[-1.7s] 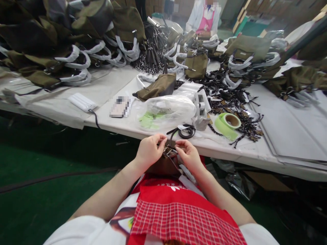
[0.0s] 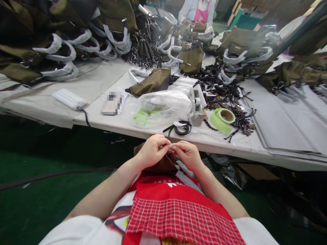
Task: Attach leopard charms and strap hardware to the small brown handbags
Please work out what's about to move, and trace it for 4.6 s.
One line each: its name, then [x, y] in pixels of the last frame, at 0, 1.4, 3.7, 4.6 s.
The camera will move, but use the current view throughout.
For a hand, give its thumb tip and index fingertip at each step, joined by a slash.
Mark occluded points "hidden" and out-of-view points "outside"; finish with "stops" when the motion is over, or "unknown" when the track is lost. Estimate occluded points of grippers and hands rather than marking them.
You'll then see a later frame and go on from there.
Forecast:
small brown handbag with white-wrapped handles: [161, 162] [138, 152] [147, 160] [159, 155]
left hand: [171, 146]/[171, 150] [170, 153]/[165, 155] [138, 145]/[144, 141] [140, 138]/[141, 134]
right hand: [174, 148]/[169, 148] [169, 155]/[174, 159] unknown

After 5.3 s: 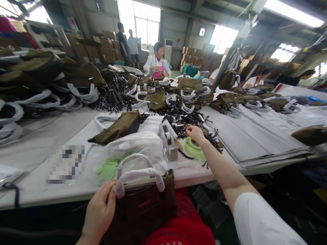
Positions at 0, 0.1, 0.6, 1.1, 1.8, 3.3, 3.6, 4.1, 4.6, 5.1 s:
small brown handbag with white-wrapped handles: [143, 206] [142, 205] [140, 207] [141, 215] [147, 201] [129, 218] [128, 218] [130, 221] stops
leopard charm with braided cord: hidden hidden hidden [175, 166] hidden [159, 214] [155, 216] [147, 218] [144, 222] [154, 205]
left hand: [114, 190]/[119, 185] [111, 193]/[115, 186] [102, 191]/[107, 186] [133, 207]/[140, 200] [130, 193]/[134, 191] [162, 204]/[167, 201] [158, 204]/[163, 203] [153, 203]/[156, 204] [149, 203]/[153, 203] [157, 207]/[159, 205]
right hand: [187, 133]/[186, 133] [187, 134]/[187, 133] [187, 127]/[187, 126] [177, 163]/[178, 163] [182, 133]/[184, 133] [197, 166]/[193, 170] [194, 168]/[190, 172] [178, 188]/[174, 173] [162, 201]/[156, 197] [156, 199]/[151, 202]

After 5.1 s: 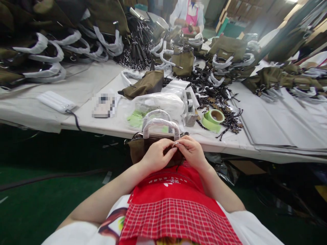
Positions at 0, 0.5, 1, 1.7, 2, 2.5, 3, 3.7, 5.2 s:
left hand: [176, 148]/[177, 149] [174, 144]/[176, 142] [173, 138]/[175, 136] [175, 138]/[176, 141] [177, 141]/[178, 145] [177, 139]/[176, 142] [180, 137]/[175, 137] [179, 136]/[175, 135] [173, 136]/[169, 140]
right hand: [176, 144]/[172, 145] [179, 143]/[178, 138] [181, 141]/[178, 144] [181, 138]/[177, 143] [183, 138]/[182, 148] [182, 139]/[184, 149] [181, 141]/[187, 148] [178, 141]/[183, 148] [178, 135]/[177, 143]

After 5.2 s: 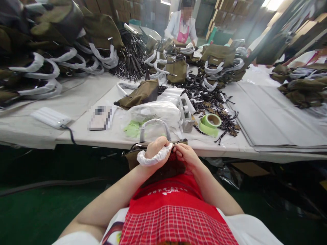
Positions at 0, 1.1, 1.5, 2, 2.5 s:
leopard charm with braided cord: [173, 151] [172, 153] [175, 156] [174, 157] [174, 171]
left hand: [171, 145]/[167, 150] [170, 153]/[171, 152] [131, 126]/[129, 119] [125, 121]/[113, 117] [124, 120]/[114, 117]
right hand: [176, 144]/[175, 151] [187, 142]/[184, 141] [179, 147]/[181, 135] [171, 154]/[169, 143] [168, 164]/[166, 158]

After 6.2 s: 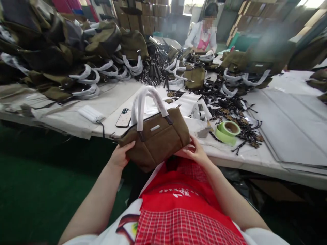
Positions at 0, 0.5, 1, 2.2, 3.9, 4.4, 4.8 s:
small brown handbag with white-wrapped handles: [155, 140] [153, 149] [150, 161] [149, 170] hidden hidden [167, 170]
right hand: [183, 150]/[189, 135] [177, 129]/[182, 116] [182, 138]/[183, 129] [162, 170]/[167, 181] unknown

